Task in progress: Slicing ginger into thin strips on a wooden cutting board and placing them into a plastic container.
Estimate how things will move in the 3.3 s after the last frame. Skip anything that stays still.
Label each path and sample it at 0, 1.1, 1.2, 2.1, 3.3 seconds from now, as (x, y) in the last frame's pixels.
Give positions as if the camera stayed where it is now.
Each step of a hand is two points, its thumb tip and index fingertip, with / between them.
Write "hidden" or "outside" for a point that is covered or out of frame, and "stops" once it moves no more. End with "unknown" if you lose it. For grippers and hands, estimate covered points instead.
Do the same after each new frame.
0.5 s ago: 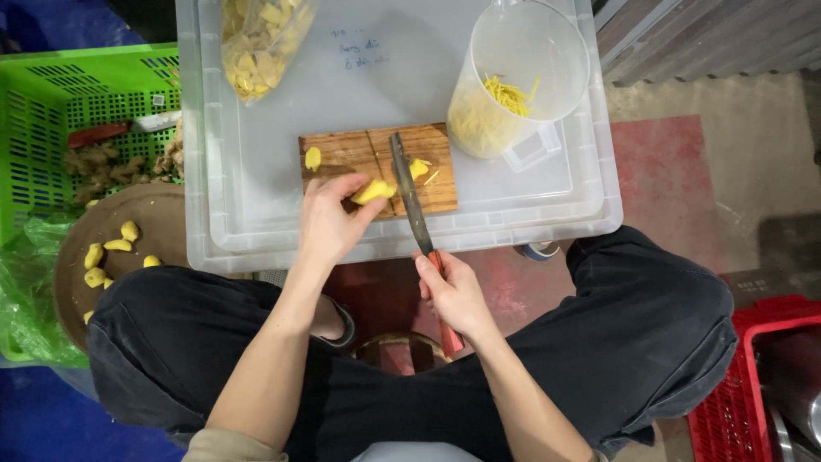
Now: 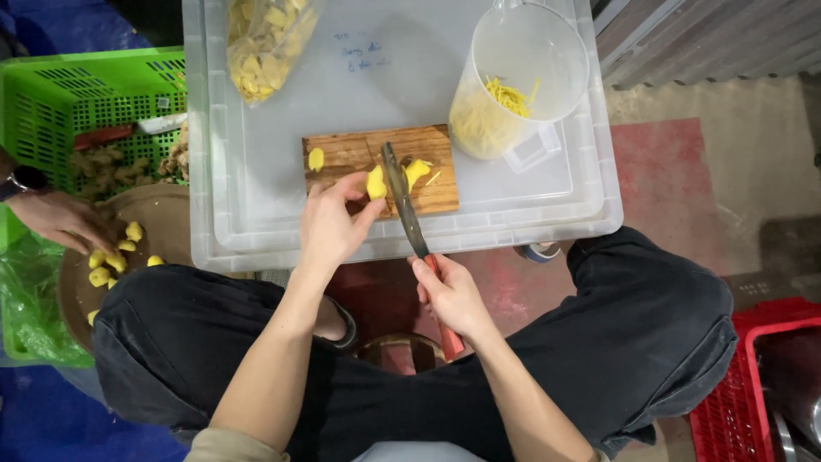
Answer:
left hand: (383, 203)/(367, 178) (379, 200)/(366, 177) (380, 200)/(366, 177) (380, 202)/(366, 178) (374, 196)/(374, 161)
right hand: (416, 260)/(417, 286) (415, 261)/(403, 272) (421, 254)/(408, 272) (405, 263)/(404, 268) (416, 272)/(435, 244)

